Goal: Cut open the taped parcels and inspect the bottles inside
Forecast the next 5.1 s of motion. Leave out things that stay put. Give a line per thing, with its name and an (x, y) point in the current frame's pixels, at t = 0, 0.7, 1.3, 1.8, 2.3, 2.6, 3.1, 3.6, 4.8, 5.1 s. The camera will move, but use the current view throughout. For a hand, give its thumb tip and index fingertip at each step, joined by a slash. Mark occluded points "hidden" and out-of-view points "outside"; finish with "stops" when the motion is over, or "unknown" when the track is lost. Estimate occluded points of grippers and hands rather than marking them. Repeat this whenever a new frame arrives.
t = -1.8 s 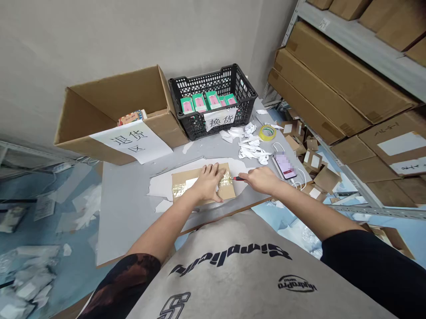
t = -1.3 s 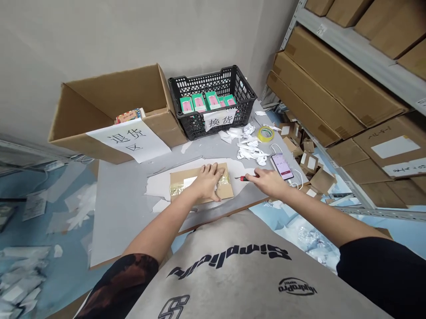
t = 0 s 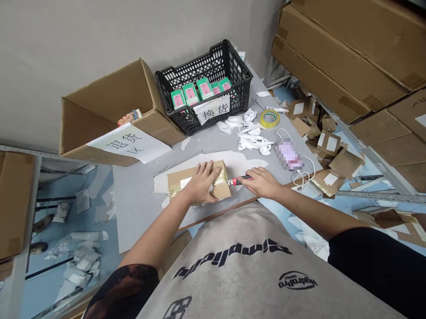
small taped cardboard parcel: (198, 184) (198, 187) (198, 186) (198, 186) (198, 187) (198, 187) (198, 189) (198, 190) (189, 196) (193, 194)
red and black utility knife: (239, 181) (252, 161) (241, 185) (238, 182) (260, 147) (243, 182) (240, 179) (229, 175) (175, 195) (174, 196)
left hand: (216, 202)/(221, 169) (216, 204)/(221, 171) (216, 204)/(221, 170) (217, 205)/(221, 170) (217, 206)/(221, 172) (217, 205)/(221, 171) (219, 205)/(222, 171) (172, 203)/(169, 199) (169, 203)/(170, 200) (169, 202)/(172, 198)
right hand: (247, 183)/(238, 179) (254, 170)/(252, 161) (246, 190)/(239, 182) (243, 188)/(237, 179) (261, 157)/(261, 146) (247, 187)/(242, 178) (245, 185)/(239, 176) (223, 185)/(228, 180) (181, 196)/(183, 191) (182, 197)/(181, 193)

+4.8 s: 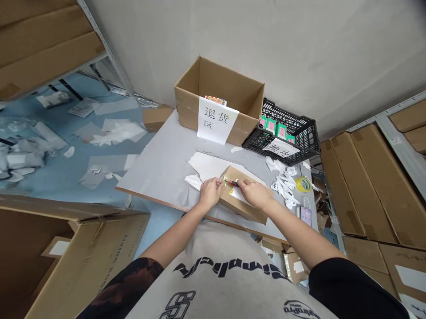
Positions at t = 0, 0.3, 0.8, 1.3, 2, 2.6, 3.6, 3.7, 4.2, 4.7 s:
red and black utility knife: (233, 183) (233, 184) (235, 185) (240, 189) (248, 192) (253, 194) (271, 206) (273, 208) (276, 209) (275, 196)
left hand: (222, 184)/(222, 183) (221, 183)/(222, 183) (221, 184)/(222, 183) (223, 185)/(223, 184) (232, 195)/(236, 189) (231, 195)/(236, 188) (255, 220)/(257, 200) (254, 219)/(256, 200) (254, 218)/(256, 202) (253, 220)/(256, 204)
right hand: (242, 188)/(239, 185) (243, 189)/(239, 185) (246, 191)/(242, 188) (252, 195)/(248, 192) (259, 199)/(254, 195) (262, 200)/(259, 198) unknown

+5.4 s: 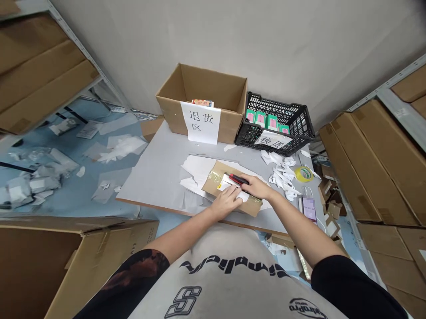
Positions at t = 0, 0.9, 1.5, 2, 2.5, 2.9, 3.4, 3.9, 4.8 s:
red and black utility knife: (239, 180) (227, 168) (244, 163) (288, 196) (287, 197) (279, 194) (278, 198) (278, 190) (287, 188)
left hand: (239, 201)/(239, 203) (226, 200)/(228, 187) (230, 202)/(227, 190) (228, 182)/(226, 167) (219, 178)/(217, 168) (215, 188)/(215, 177) (225, 182)/(221, 176) (223, 181)/(220, 176) (216, 190)/(216, 177)
right hand: (242, 185)/(234, 179) (226, 182)/(230, 168) (239, 178)/(243, 168) (268, 196)/(270, 196) (263, 198)/(263, 195) (264, 193)/(263, 194) (268, 193)/(267, 196) (269, 192)/(270, 190) (255, 205)/(257, 194)

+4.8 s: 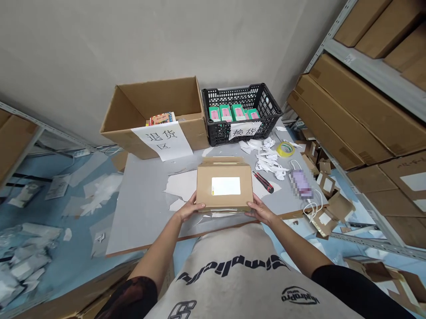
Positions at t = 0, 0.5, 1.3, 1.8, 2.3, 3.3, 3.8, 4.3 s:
left hand: (205, 205)/(202, 190) (210, 199)/(203, 187) (212, 209)/(207, 195) (190, 191)/(195, 186) (206, 170)/(212, 164) (203, 178)/(211, 165) (196, 179)/(199, 164) (205, 174)/(208, 169)
right hand: (248, 203)/(247, 190) (240, 195)/(242, 180) (243, 206)/(243, 192) (243, 186)/(249, 173) (244, 192)/(247, 182) (244, 201)/(236, 187) (250, 204)/(248, 175) (244, 199)/(247, 177)

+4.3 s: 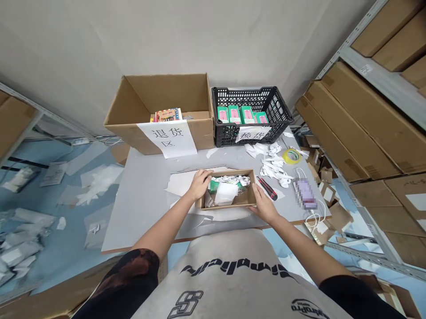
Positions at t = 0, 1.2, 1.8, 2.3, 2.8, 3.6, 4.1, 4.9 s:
small taped cardboard parcel: (228, 190) (229, 197) (230, 195) (230, 193) (230, 202) (230, 202) (230, 202) (230, 185)
green and pink product box: (215, 185) (215, 185) (216, 193) (214, 203) (203, 218) (247, 201) (244, 221) (126, 240)
left hand: (210, 177)/(214, 172) (203, 175)/(209, 172) (202, 176)/(209, 172) (203, 175)/(208, 170) (227, 200)/(229, 182) (235, 193)/(225, 176) (231, 195)/(219, 170) (184, 196)/(169, 182)
right hand: (248, 206)/(253, 183) (215, 198)/(207, 181) (230, 194)/(226, 184) (233, 196)/(228, 182) (221, 192)/(223, 166) (229, 178)/(235, 162) (233, 185)/(227, 171) (222, 200)/(223, 198)

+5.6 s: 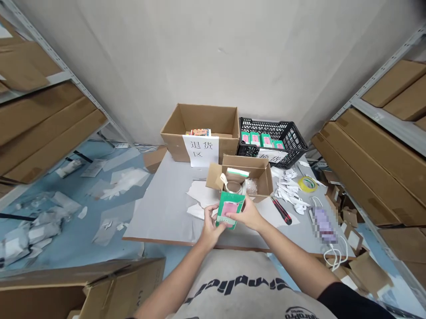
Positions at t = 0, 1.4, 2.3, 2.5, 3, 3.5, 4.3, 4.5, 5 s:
green and pink product box: (230, 207) (200, 223) (202, 225) (203, 224) (203, 227) (206, 211) stops
pale green bottle: hidden (204, 219) (201, 223) (202, 222) (214, 208) (225, 208) (233, 204) stops
left hand: (228, 222)/(218, 205) (208, 237)/(202, 212) (207, 231)/(202, 208) (207, 233)/(202, 209) (210, 234)/(207, 210) (223, 219)/(224, 200) (241, 209)/(231, 200) (244, 208)/(233, 199) (245, 210)/(235, 200)
right hand: (227, 215)/(231, 194) (203, 229)/(200, 218) (207, 225)/(199, 217) (205, 230)/(197, 217) (221, 197)/(221, 180) (226, 183)/(226, 176) (318, 230)/(326, 221) (322, 226)/(331, 218) (278, 222)/(284, 228)

